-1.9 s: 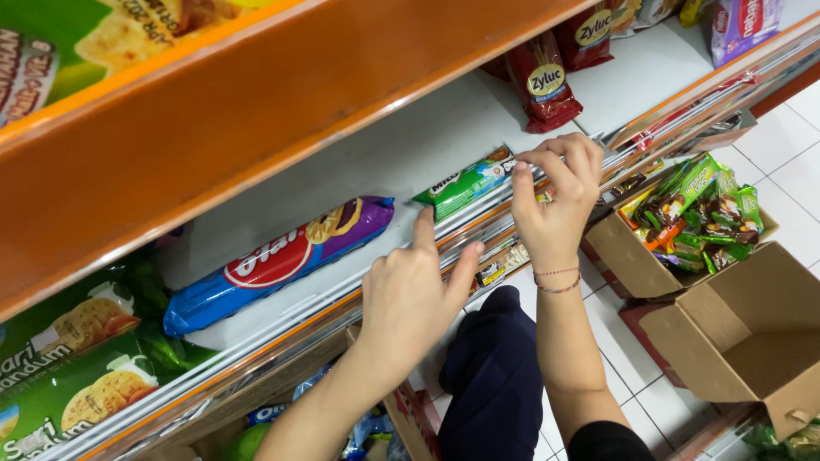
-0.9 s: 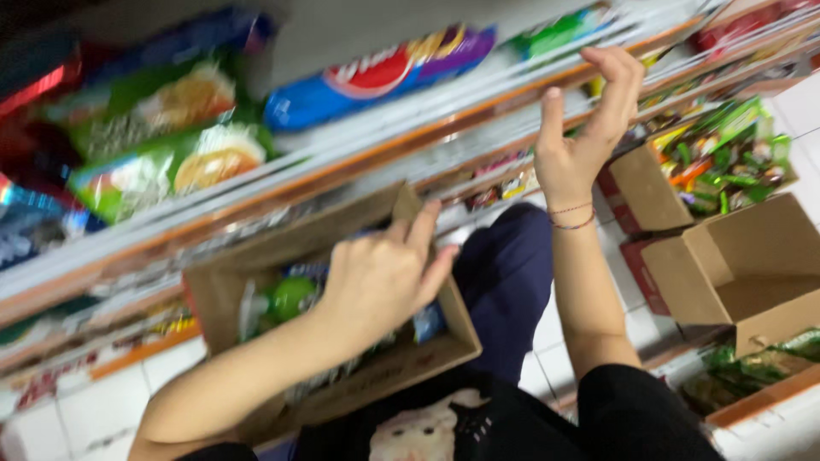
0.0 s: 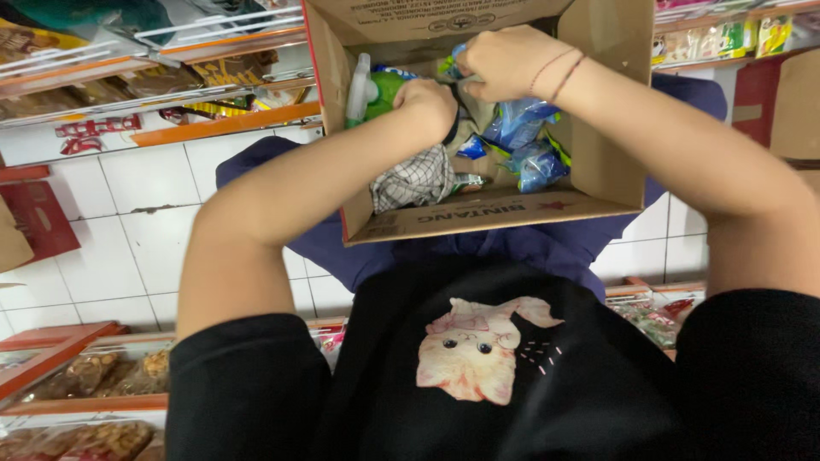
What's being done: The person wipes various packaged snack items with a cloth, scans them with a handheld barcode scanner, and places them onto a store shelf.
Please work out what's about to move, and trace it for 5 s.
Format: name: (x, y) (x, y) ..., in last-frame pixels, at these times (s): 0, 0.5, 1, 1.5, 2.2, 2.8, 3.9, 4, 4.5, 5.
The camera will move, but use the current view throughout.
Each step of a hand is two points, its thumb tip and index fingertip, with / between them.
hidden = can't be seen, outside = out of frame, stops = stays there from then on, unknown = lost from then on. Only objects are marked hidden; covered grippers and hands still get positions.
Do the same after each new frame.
blue and pink Oreo pack: hidden (407, 69) (407, 69) (423, 82) (445, 98) (507, 69) (544, 186) (558, 216) outside (516, 212)
beige cloth: (474, 113) (474, 113) (474, 113) (474, 113) (474, 113) (455, 136) outside outside (488, 151) outside
black barcode scanner: (451, 118) (435, 107) (429, 126) (431, 131) (432, 126) (415, 196) stops
light blue snack bag: (455, 61) (461, 61) (487, 49) stops
left hand: (429, 124)/(431, 112) (423, 150)/(424, 121) (429, 185)/(430, 173) (428, 195)/(436, 180) (442, 187)/(426, 165) (389, 140)/(417, 95) (592, 42)/outside (609, 78)/outside (459, 173)/(502, 154) (603, 47)/outside
right hand: (470, 96)/(471, 75) (469, 74)/(460, 51) (439, 81)/(430, 69) (444, 100)/(437, 68) (447, 119)/(465, 101) (516, 70)/(494, 78) (579, 52)/outside (586, 68)/outside outside (595, 88)/(556, 1)

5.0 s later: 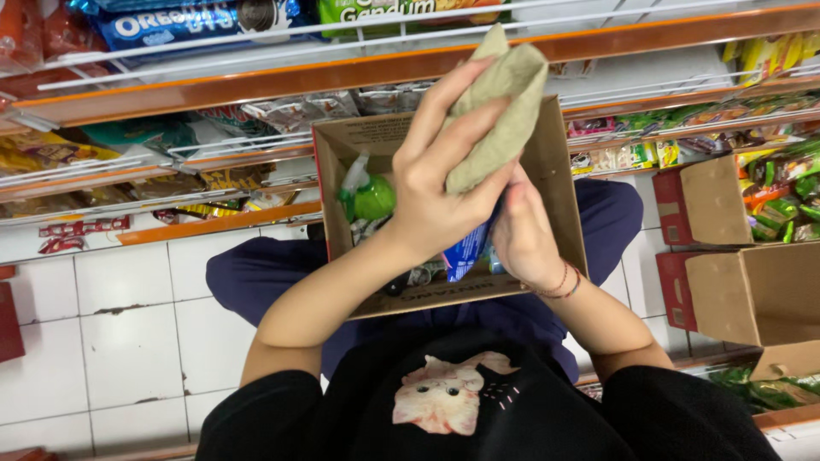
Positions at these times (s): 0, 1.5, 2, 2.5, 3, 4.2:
blue and pink Oreo pack: (470, 241) (625, 157) (558, 167) (538, 167) (540, 172) (503, 254)
beige cloth: (497, 113) (482, 182) (471, 179) stops
checkered cloth: (365, 233) (365, 233) (365, 233) (365, 233) (405, 252) (534, 84)
left hand: (514, 158)/(503, 104) (487, 187)/(482, 160) (453, 187)/(454, 154) (396, 277)/(412, 269) (438, 249)/(452, 232) (516, 204)/(536, 164)
right hand: (518, 182)/(488, 133) (682, 143)/(630, 119) (593, 147)/(549, 152) (568, 153)/(532, 158) (567, 154)/(531, 165) (533, 171)/(526, 133)

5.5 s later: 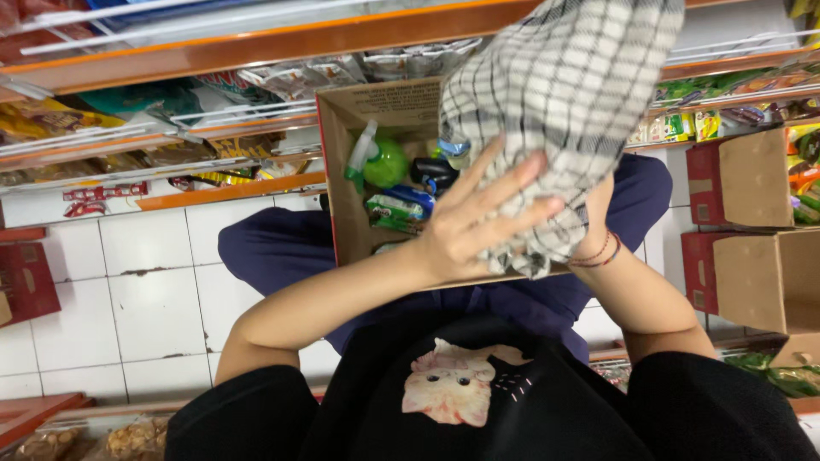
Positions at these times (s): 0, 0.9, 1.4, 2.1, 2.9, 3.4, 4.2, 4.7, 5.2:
blue and pink Oreo pack: hidden (570, 133) (545, 131) (546, 124) (561, 123) (513, 149) (560, 146) outside outside
checkered cloth: (557, 115) (393, 221) (437, 226) stops
black barcode scanner: (433, 173) (433, 173) (440, 169) (530, 124) (507, 179) (451, 176) stops
left hand: (542, 248)/(561, 197) (450, 231)/(433, 208) (453, 204)/(440, 165) (468, 216)/(465, 172) (447, 237)/(468, 184) (428, 203)/(429, 190) (520, 161)/(528, 105) outside outside
right hand: (591, 134)/(540, 109) (605, 98)/(545, 122) (574, 109)/(519, 129) (571, 113)/(530, 122) (588, 110)/(548, 100) (522, 192)/(527, 125) (580, 181)/(613, 113) outside outside

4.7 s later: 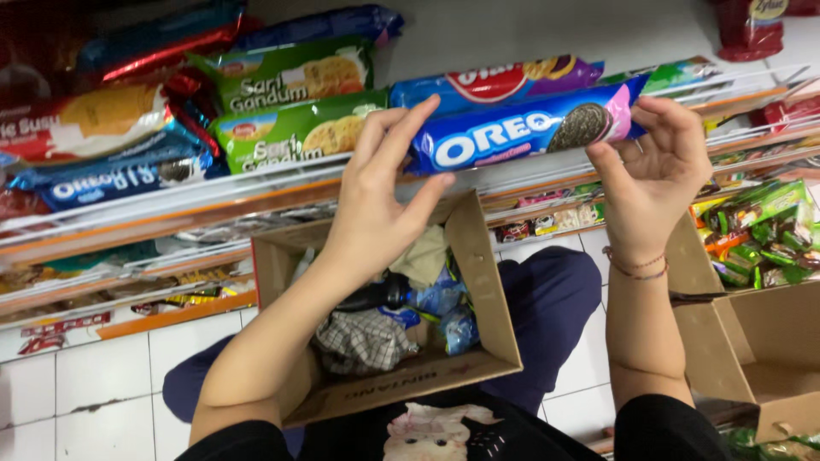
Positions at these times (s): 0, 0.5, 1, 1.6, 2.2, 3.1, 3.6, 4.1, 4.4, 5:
blue and pink Oreo pack: (528, 129) (540, 66) (524, 77) (527, 87) (495, 107) stops
checkered cloth: (364, 341) (364, 341) (364, 341) (364, 341) (364, 341) (346, 359) (420, 318) (396, 319) stops
green and blue Milo pack: hidden hidden hidden hidden hidden hidden (341, 341) (340, 343) (340, 344) (326, 301)
left hand: (445, 182)/(431, 104) (466, 116)/(453, 58) (461, 113)/(454, 79) (468, 141)/(461, 112) (432, 216)/(444, 192) (344, 297)/(342, 285) (348, 299)/(343, 283) (351, 298)/(348, 278) (349, 300)/(349, 281) (340, 310)/(330, 241)
right hand: (593, 143)/(643, 107) (589, 92)/(620, 74) (589, 96)/(599, 85) (593, 96)/(597, 105) (588, 129)/(611, 109) (366, 355)/(350, 331) (412, 326)/(415, 326) (347, 331)/(332, 320) (367, 340)/(368, 326) (414, 282)/(396, 253)

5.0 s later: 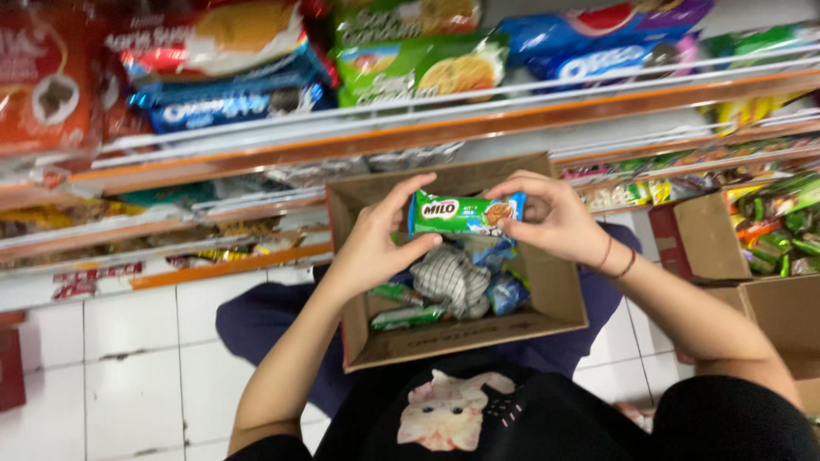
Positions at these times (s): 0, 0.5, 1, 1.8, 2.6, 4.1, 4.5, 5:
green and blue Milo pack: (466, 214) (614, 91) (794, 17) outside outside outside outside outside
left hand: (438, 242)/(433, 178) (535, 132)/(510, 76) (660, 85)/(666, 34) (790, 147)/outside (802, 131)/outside (784, 125)/(807, 40) (780, 128)/(807, 46) (791, 143)/outside
right hand: (502, 225)/(487, 196) (628, 118)/(653, 111) (754, 80)/(797, 51) outside outside outside outside outside

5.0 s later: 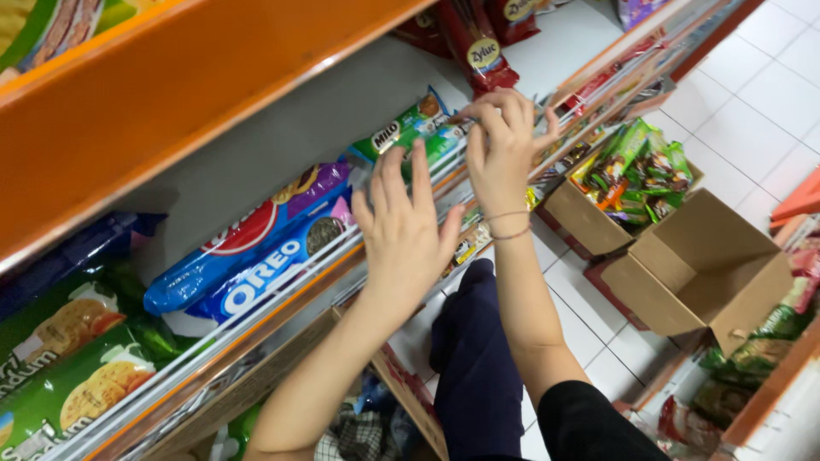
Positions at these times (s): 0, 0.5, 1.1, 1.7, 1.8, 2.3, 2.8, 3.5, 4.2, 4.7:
green and blue Milo pack: (433, 145) (411, 123) stops
green Milo pack: hidden hidden outside hidden hidden hidden outside outside (381, 272) (394, 145)
left hand: (461, 210)/(416, 146) (366, 365)/(338, 311) outside/(281, 437) (284, 437)/(282, 421) (283, 435)/(282, 418) (286, 438)/(285, 412) (279, 428)/(260, 410) outside/(246, 438) (374, 292)/(337, 278) (390, 228)/(366, 191)
right hand: (476, 122)/(464, 118) (395, 274)/(391, 263) (297, 437)/(285, 426) (326, 460)/(297, 457) outside/(281, 457) outside (329, 458)/(316, 435) (328, 425)/(314, 370) (449, 248)/(464, 197) (460, 150)/(482, 122)

